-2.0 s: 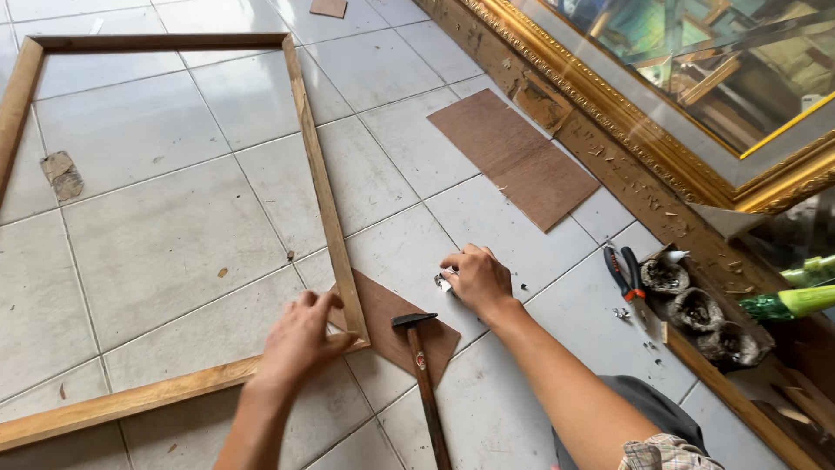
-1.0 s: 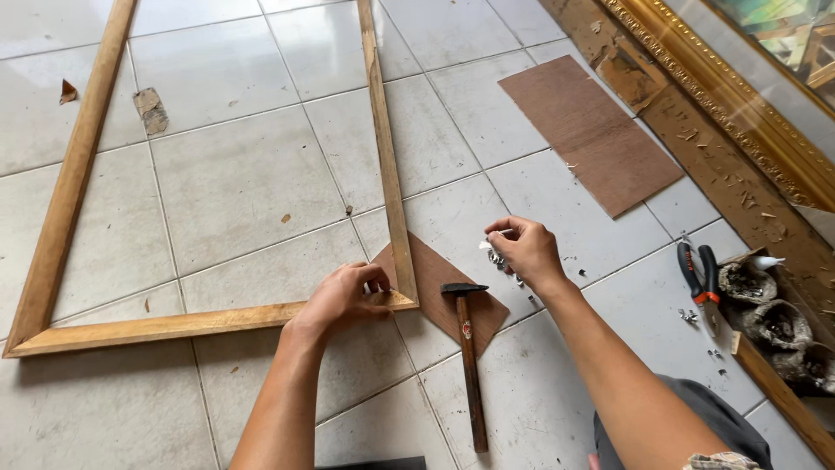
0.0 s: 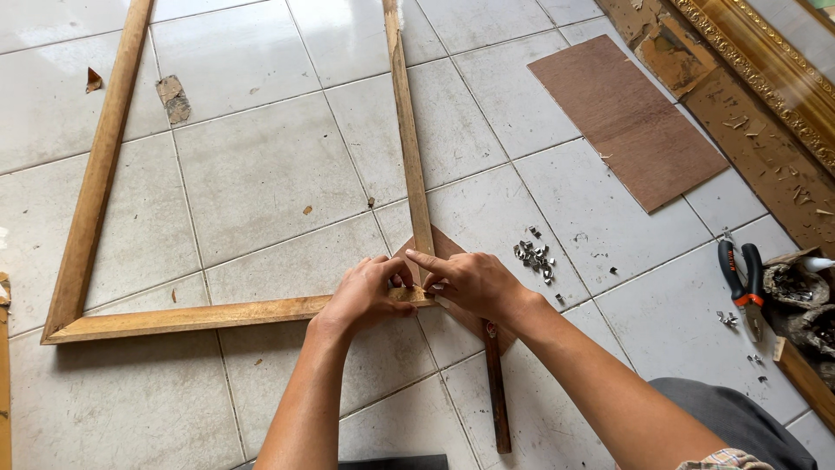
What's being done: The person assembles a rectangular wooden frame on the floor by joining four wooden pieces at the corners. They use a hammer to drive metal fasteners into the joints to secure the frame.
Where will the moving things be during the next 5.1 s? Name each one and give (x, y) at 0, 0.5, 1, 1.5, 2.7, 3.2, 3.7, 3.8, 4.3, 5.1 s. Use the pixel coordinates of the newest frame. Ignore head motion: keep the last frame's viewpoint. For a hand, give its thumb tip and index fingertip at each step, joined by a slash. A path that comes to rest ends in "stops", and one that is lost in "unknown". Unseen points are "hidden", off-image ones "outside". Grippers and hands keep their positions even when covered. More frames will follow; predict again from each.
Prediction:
rectangular wooden frame: (258, 120) (255, 125) (253, 125) (254, 124) (249, 132) (244, 136) (244, 136) (246, 137) (241, 139) (239, 139)
hammer with wooden handle: (496, 372) (496, 372) (496, 372) (496, 372) (468, 308) (454, 310) (456, 308) (457, 305) (444, 319) (446, 298)
left hand: (418, 311)/(407, 289) (415, 311)/(412, 287) (415, 312)/(414, 289) (419, 301)/(418, 288) (419, 289)/(412, 287) (419, 289)/(413, 291) (419, 294)/(416, 285) (412, 290)/(408, 276) (411, 295)/(367, 273) (407, 293)/(365, 272)
right hand: (435, 286)/(408, 253) (435, 287)/(412, 253) (437, 288)/(415, 245) (437, 289)/(419, 239) (467, 306)/(459, 257) (454, 312)/(441, 307) (457, 314)/(443, 289) (459, 313)/(446, 272) (446, 323)/(430, 289) (437, 306)/(436, 271)

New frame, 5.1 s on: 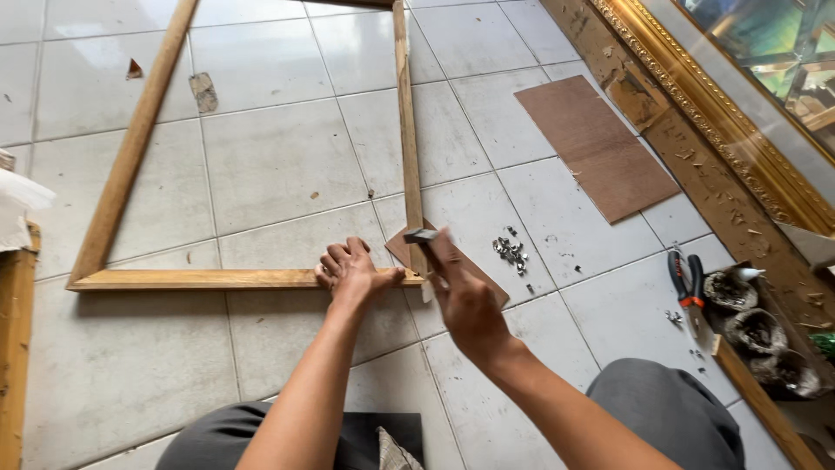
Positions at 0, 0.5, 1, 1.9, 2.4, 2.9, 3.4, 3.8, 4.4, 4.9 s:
rectangular wooden frame: (270, 125) (273, 127) (271, 128) (270, 126) (272, 128) (271, 126) (276, 127) (296, 123) (520, 2) outside
hammer with wooden handle: (437, 264) (434, 278) (434, 282) (442, 253) (438, 258) (435, 270) (454, 318) (456, 338) stops
left hand: (401, 273)/(365, 253) (404, 271)/(366, 254) (402, 271)/(366, 253) (402, 270)/(366, 253) (403, 270)/(366, 253) (402, 269)/(366, 253) (415, 301)/(404, 272) (450, 255)/(438, 237) outside outside
right hand: (428, 275)/(429, 247) (439, 291)/(419, 261) (435, 294)/(423, 261) (440, 251)/(435, 246) (434, 263)/(427, 241) (434, 288)/(422, 254) (444, 311)/(473, 346) (456, 220)/(443, 235) outside outside

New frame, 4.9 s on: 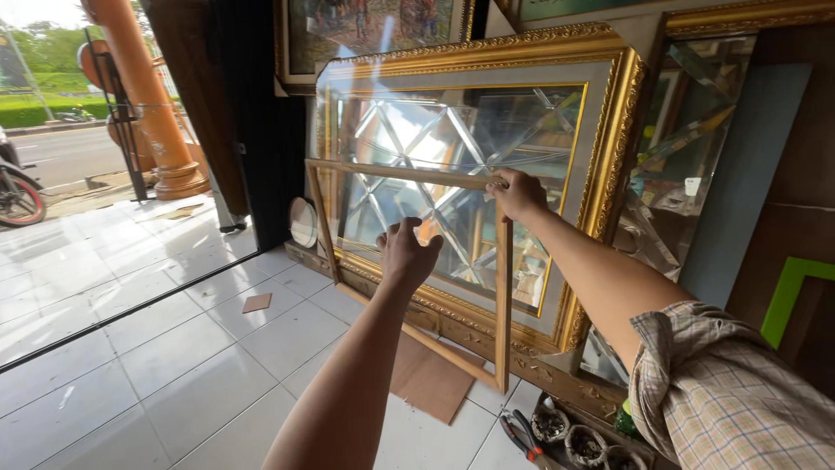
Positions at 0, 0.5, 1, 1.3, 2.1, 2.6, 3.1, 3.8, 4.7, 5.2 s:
rectangular wooden frame: (411, 261) (429, 255) (339, 341) stops
left hand: (441, 238)/(419, 224) (487, 264)/(467, 253) (617, 447)/(589, 424) outside outside (446, 428)/(459, 445) outside outside outside outside
right hand: (491, 188)/(488, 179) (552, 210)/(559, 194) (638, 438)/(634, 421) outside outside outside outside outside outside outside

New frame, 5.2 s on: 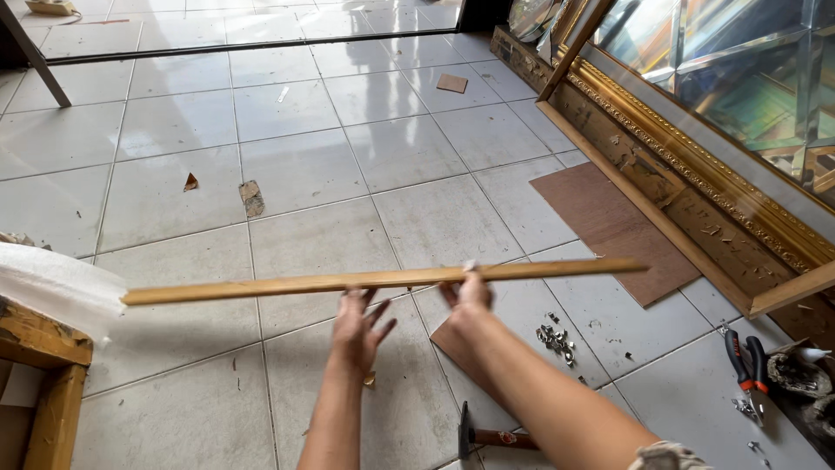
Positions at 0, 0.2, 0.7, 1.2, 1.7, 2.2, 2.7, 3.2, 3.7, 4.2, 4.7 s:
long wooden strip: (389, 278) (376, 292) (348, 274) (234, 248) (273, 247) (478, 354) (478, 354) (478, 354) (478, 354) (478, 354) (308, 293)
shorter wooden strip with dark marks: outside outside outside outside outside outside outside outside outside (485, 247) (486, 237)
small plywood board: (463, 352) (463, 352) (463, 352) (463, 352) outside outside stops
left hand: (348, 283)/(349, 291) (379, 293)/(355, 303) (372, 288)/(359, 293) (360, 308)/(338, 301) (431, 357)/(417, 332) (699, 386)/(696, 355) outside outside (619, 380)/(589, 369) (463, 334)/(467, 333) (446, 364)/(439, 341)
right hand: (465, 267)/(467, 273) (392, 298)/(387, 314) (477, 290)/(487, 285) (374, 331)/(362, 323) (457, 464)/(451, 460) (773, 433)/(758, 424) outside outside (699, 393)/(704, 396) (475, 324)/(470, 324) (483, 330)/(483, 313)

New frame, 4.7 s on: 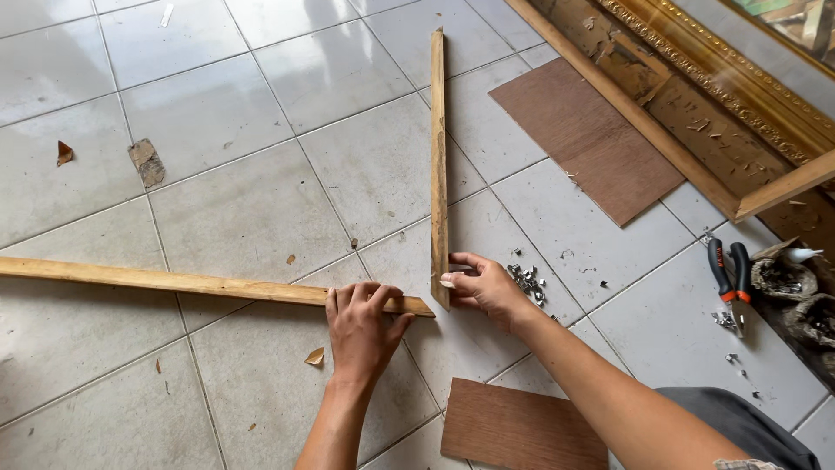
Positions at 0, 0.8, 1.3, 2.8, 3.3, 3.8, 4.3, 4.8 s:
long wooden strip: (209, 285) (220, 295) (208, 303) (169, 303) (164, 301) (156, 306) (150, 306) (156, 307)
shorter wooden strip with dark marks: (438, 170) (440, 176) (438, 183) (426, 193) stops
left hand: (408, 319)/(397, 298) (415, 325)/(402, 308) (407, 343)/(394, 321) (402, 352)/(385, 332) stops
right hand: (444, 278)/(445, 257) (441, 288)/(427, 282) (417, 308)/(402, 295) (405, 309)/(394, 305) (403, 317)/(394, 290) (413, 350)/(397, 326) (430, 332)/(413, 303) (435, 343)/(403, 331)

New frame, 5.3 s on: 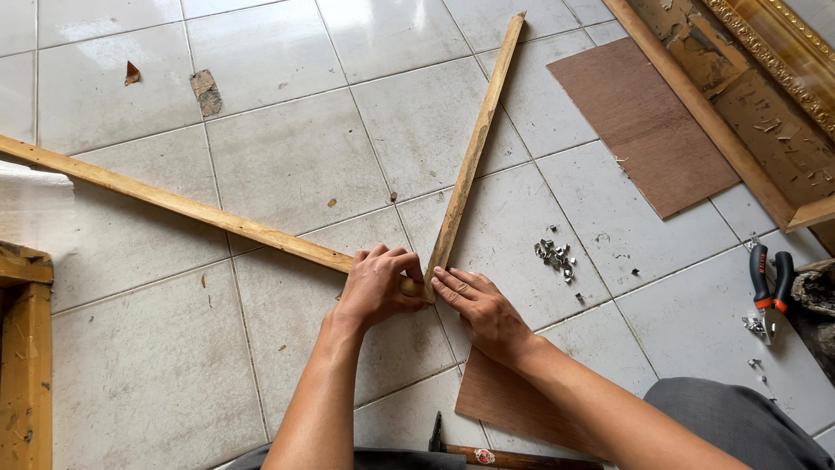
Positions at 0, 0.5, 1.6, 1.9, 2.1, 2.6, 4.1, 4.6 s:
long wooden strip: (215, 217) (213, 217) (267, 236) (270, 237) (260, 233) (214, 217) (220, 218) (223, 220)
small metal fastener: hidden hidden (569, 277) (577, 296) (546, 284) (437, 292) stops
left hand: (424, 306)/(413, 284) (423, 306)/(413, 285) (428, 311)/(436, 287) stops
right hand: (460, 306)/(431, 281) (465, 305)/(432, 284) (577, 284)/(575, 275) (583, 303)/(575, 295) (552, 291)/(546, 283) (441, 294)/(434, 290) stops

